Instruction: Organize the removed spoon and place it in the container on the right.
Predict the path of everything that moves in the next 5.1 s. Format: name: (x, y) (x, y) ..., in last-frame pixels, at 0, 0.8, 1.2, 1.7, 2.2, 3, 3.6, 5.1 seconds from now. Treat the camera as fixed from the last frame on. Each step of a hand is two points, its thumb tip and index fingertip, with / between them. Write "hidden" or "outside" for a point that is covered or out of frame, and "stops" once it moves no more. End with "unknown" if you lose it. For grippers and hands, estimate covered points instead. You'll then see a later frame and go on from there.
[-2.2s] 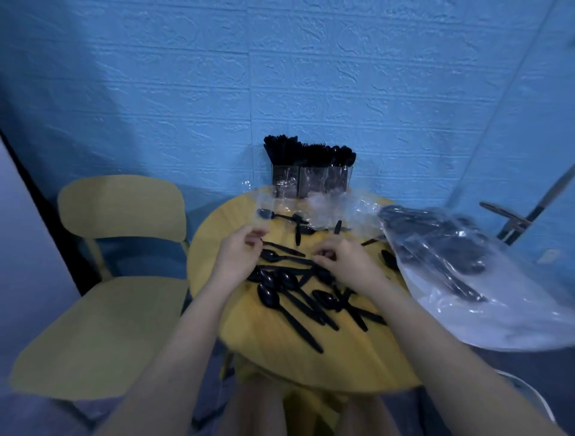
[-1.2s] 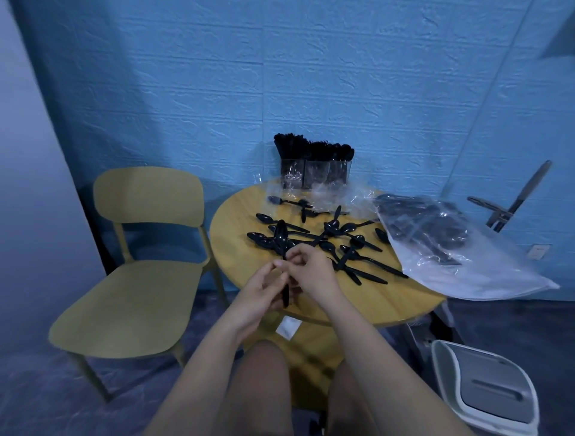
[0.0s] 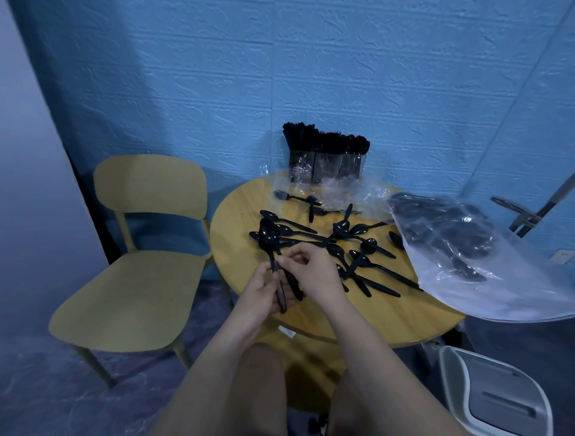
bunch of black plastic spoons: (274, 265) (271, 249) (277, 246) (288, 236) (289, 242) (294, 242) (299, 239) (294, 244)
left hand: (278, 270)/(288, 264) (272, 250)/(283, 255) (281, 248)/(293, 252) (291, 239)/(301, 243) (292, 244)/(302, 248) (298, 245)/(307, 249) (299, 244)/(311, 248) (299, 243)/(305, 252)
right hand: (279, 255)/(281, 256) (311, 256)/(313, 252) (291, 240)/(297, 239) (340, 242)/(343, 242) (328, 249)/(331, 248) (323, 218)/(332, 216) (352, 225)/(362, 229) (369, 267)/(376, 244)

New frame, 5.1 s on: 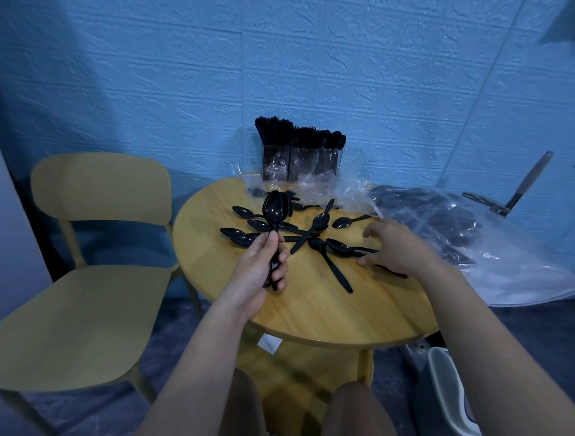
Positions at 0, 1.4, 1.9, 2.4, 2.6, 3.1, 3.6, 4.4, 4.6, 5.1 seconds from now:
bunch of black plastic spoons: (273, 234) (274, 232) (277, 232) (280, 230) (279, 231) (274, 236) (270, 234) (289, 207) (324, 182) (364, 142)
black plastic spoon: (331, 264) (331, 264) (331, 264) (331, 264) (331, 264) (330, 263) (330, 262) (294, 195) hidden hidden
left hand: (279, 231)/(286, 242) (282, 227)/(290, 236) (285, 228)/(292, 236) (286, 230)/(296, 240) (286, 230)/(290, 244) (281, 230)/(291, 233) (288, 232)/(283, 244) (299, 202)/(303, 215) (337, 183)/(337, 191) (330, 159)/(333, 154)
right hand: (357, 259)/(361, 235) (343, 222)/(354, 220) (347, 239)/(339, 235) (351, 242)/(346, 231) (329, 229)/(330, 217) (274, 225)/(280, 205) (322, 262)/(330, 258) (296, 197)/(303, 210) (317, 163)/(324, 166) (363, 130)/(369, 129)

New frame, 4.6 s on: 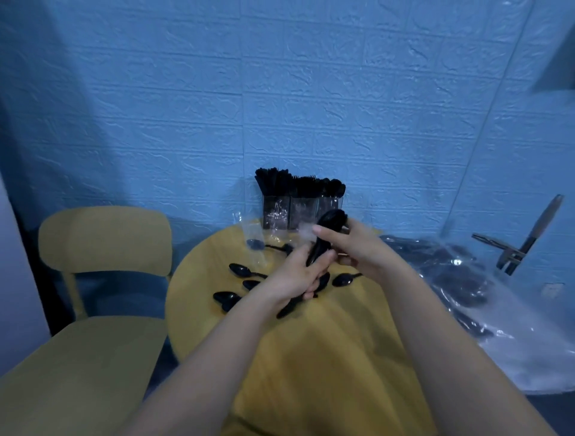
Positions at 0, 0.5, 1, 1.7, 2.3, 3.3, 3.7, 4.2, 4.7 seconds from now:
bunch of black plastic spoons: (319, 247) (362, 195) (343, 172) (333, 184) (333, 184) hidden hidden hidden hidden
bunch of black plastic spoons: (354, 275) (354, 275) (354, 275) (354, 275) (351, 277) (276, 262) (266, 271) (271, 279) (240, 291)
left hand: (332, 249)/(333, 255) (329, 212)/(332, 204) (320, 209)/(326, 188) (320, 212)/(324, 198) (297, 239)/(306, 229) (286, 257)/(299, 261) (274, 265)/(292, 271) (278, 271)/(294, 280) (250, 284)/(258, 292)
right hand: (311, 228)/(318, 229) (361, 183)/(367, 182) (337, 164)/(347, 157) (338, 192)/(336, 190) (349, 283)/(340, 271) (320, 276)/(331, 285) (324, 246)/(325, 257) (299, 242)/(301, 251) (316, 273)/(313, 271)

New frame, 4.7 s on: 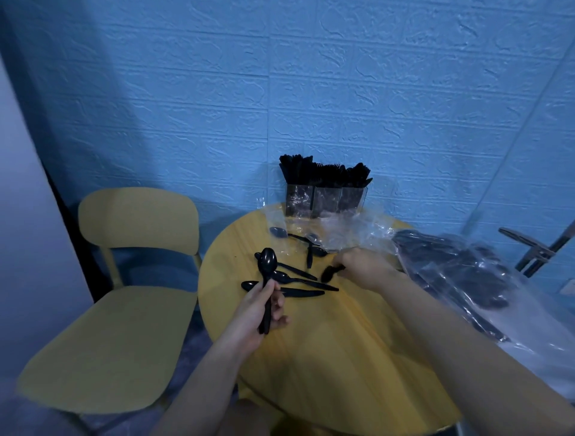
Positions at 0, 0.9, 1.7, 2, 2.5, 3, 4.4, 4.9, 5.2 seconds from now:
bunch of black plastic spoons: (267, 286) (253, 285) (229, 287) (240, 288) (252, 277) (293, 238) (378, 153) (360, 162) (355, 172)
left hand: (276, 280)/(284, 289) (255, 279)/(271, 283) (236, 281)/(246, 290) (249, 283)/(256, 286) (258, 270)/(270, 265) (307, 237)/(312, 245) (343, 196)/(350, 181) stops
right hand: (338, 268)/(334, 265) (270, 264)/(276, 263) (286, 289)/(285, 282) (294, 275)/(294, 271) (262, 276)/(260, 269) (292, 222)/(310, 215) (370, 155)/(379, 151) (352, 161)/(365, 152) (348, 171)/(351, 164)

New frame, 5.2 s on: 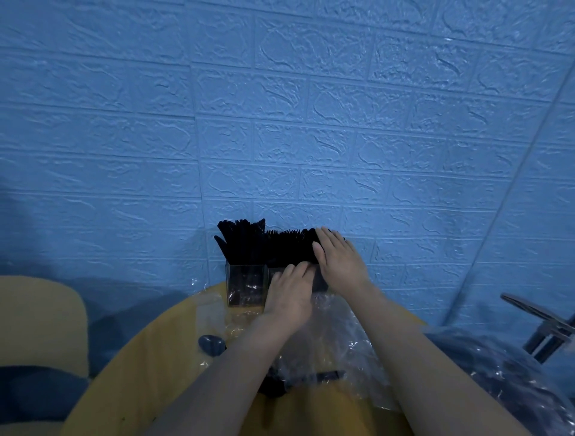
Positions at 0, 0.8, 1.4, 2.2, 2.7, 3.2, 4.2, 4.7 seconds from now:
bunch of black plastic spoons: hidden outside outside outside outside outside outside (268, 403)
black plastic spoon: (223, 349) (223, 349) (223, 349) (230, 354) (253, 370) outside hidden hidden
black plastic spoon: (300, 380) (300, 380) (300, 380) (300, 380) (300, 380) (300, 380) (282, 387) (268, 382)
left hand: (308, 286)/(316, 256) (169, 387)/(166, 376) (188, 409)/(191, 408) (197, 397)/(205, 387) (196, 394)/(209, 380) (175, 383)/(213, 386) (207, 391)/(215, 389) (256, 329)/(277, 342)
right hand: (313, 242)/(317, 228) (243, 402)/(252, 399) (250, 430)/outside (238, 355)/(247, 344) (263, 373)/(269, 375) outside (255, 387)/(255, 375) (249, 332)/(273, 356)

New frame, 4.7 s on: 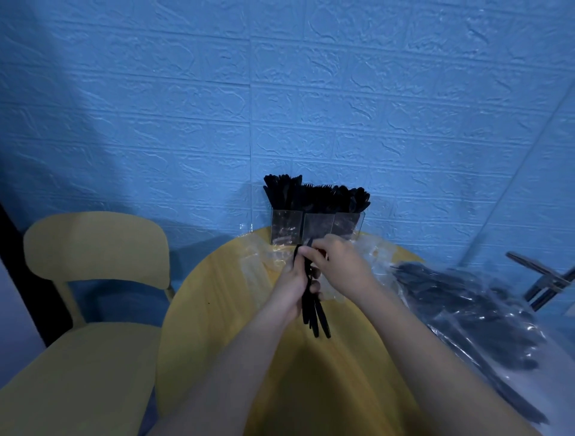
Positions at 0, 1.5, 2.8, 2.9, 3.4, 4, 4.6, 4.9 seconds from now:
bunch of black plastic spoons: (311, 292) (391, 183) (372, 178) (368, 177) (357, 189) (354, 200) stops
clear plastic wrappers: (359, 261) (359, 261) (359, 261) (359, 261) (359, 261) (359, 261) (317, 271) (307, 284)
left hand: (302, 247)/(317, 257) (340, 228)/(345, 208) (343, 226)/(346, 210) (342, 227)/(347, 209) (344, 227)/(346, 210) (343, 231)/(346, 209) (261, 251)/(253, 238) (266, 260)/(265, 250)
right hand: (300, 246)/(316, 262) (396, 172)/(400, 173) (362, 169)/(371, 170) (362, 164)/(365, 160) (350, 180)/(353, 181) (344, 194)/(345, 178) (325, 259)/(344, 241) (314, 281)/(329, 259)

